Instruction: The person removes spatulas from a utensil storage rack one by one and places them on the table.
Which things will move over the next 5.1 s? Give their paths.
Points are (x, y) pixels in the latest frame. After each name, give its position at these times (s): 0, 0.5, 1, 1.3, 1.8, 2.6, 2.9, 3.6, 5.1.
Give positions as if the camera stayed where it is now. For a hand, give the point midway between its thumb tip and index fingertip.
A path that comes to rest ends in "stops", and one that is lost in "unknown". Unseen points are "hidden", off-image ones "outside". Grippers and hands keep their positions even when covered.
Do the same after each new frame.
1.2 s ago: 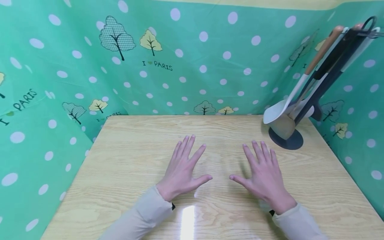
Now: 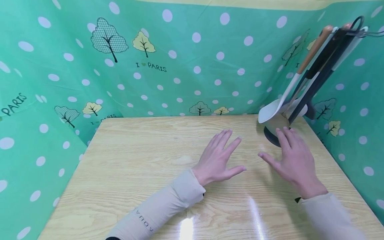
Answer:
left hand: (242, 154) (260, 143) (277, 135) (284, 131) (296, 122) (295, 107) (296, 107) (298, 108) (288, 111)
right hand: (268, 144) (287, 131) (301, 120) (302, 117) (303, 111) (304, 106) (302, 107) (299, 110) (295, 113)

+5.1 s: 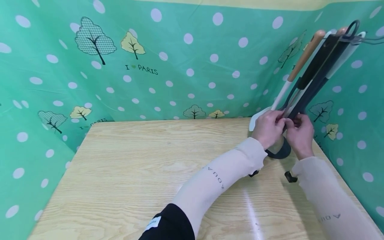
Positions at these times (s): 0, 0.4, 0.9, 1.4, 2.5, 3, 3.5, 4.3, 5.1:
black utensil rack with hanging utensils: (308, 96) (306, 98) (304, 100) (302, 102) (297, 106) (294, 106) (291, 106) (285, 107) (277, 109)
metal spatula with black handle: (295, 95) (293, 98) (291, 100) (288, 102) (282, 106) (279, 107) (275, 108) (268, 108) (260, 110)
left hand: (284, 115) (282, 118) (281, 121) (277, 122) (272, 129) (267, 129) (264, 130) (257, 132) (249, 133)
right hand: (291, 117) (290, 119) (288, 121) (286, 123) (281, 127) (278, 129) (275, 129) (269, 131) (263, 133)

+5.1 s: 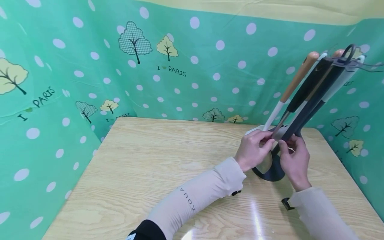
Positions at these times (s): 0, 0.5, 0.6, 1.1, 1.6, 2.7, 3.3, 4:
black utensil rack with hanging utensils: (303, 116) (300, 116) (300, 116) (298, 117) (292, 117) (285, 117) (281, 117) (277, 116)
metal spatula with black handle: (286, 116) (282, 117) (282, 117) (278, 118) (273, 119) (266, 119) (262, 119) (258, 118)
left hand: (273, 138) (270, 139) (269, 138) (267, 139) (261, 139) (255, 139) (251, 139) (247, 139)
right hand: (285, 139) (282, 140) (282, 140) (279, 142) (275, 142) (268, 141) (265, 141) (261, 141)

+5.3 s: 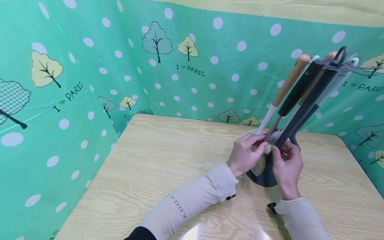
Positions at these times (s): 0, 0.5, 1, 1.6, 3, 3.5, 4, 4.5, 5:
metal spatula with black handle: (278, 121) (277, 120) (278, 120) (277, 120) (278, 121) (277, 122) (276, 124) (274, 130) (256, 131)
left hand: (265, 141) (265, 141) (265, 141) (265, 141) (266, 145) (266, 145) (265, 147) (264, 153) (248, 157)

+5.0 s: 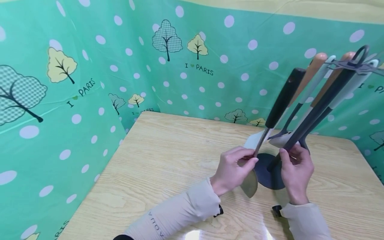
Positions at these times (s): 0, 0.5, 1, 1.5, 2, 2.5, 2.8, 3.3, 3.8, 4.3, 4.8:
metal spatula with black handle: (266, 132) (246, 129) (222, 120) (204, 121) (186, 122) (168, 120) (159, 121) (149, 120) (140, 121) (142, 125) (141, 129)
left hand: (257, 158) (237, 156) (216, 147) (198, 148) (180, 149) (160, 147) (151, 146) (139, 145) (131, 145) (129, 147) (128, 151)

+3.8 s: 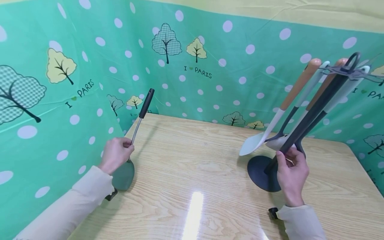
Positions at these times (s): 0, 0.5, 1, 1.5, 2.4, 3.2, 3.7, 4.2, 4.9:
metal spatula with black handle: (139, 123) (140, 126) (139, 130) (138, 132) (137, 135) stops
left hand: (129, 146) (127, 149) (125, 153) (125, 154) stops

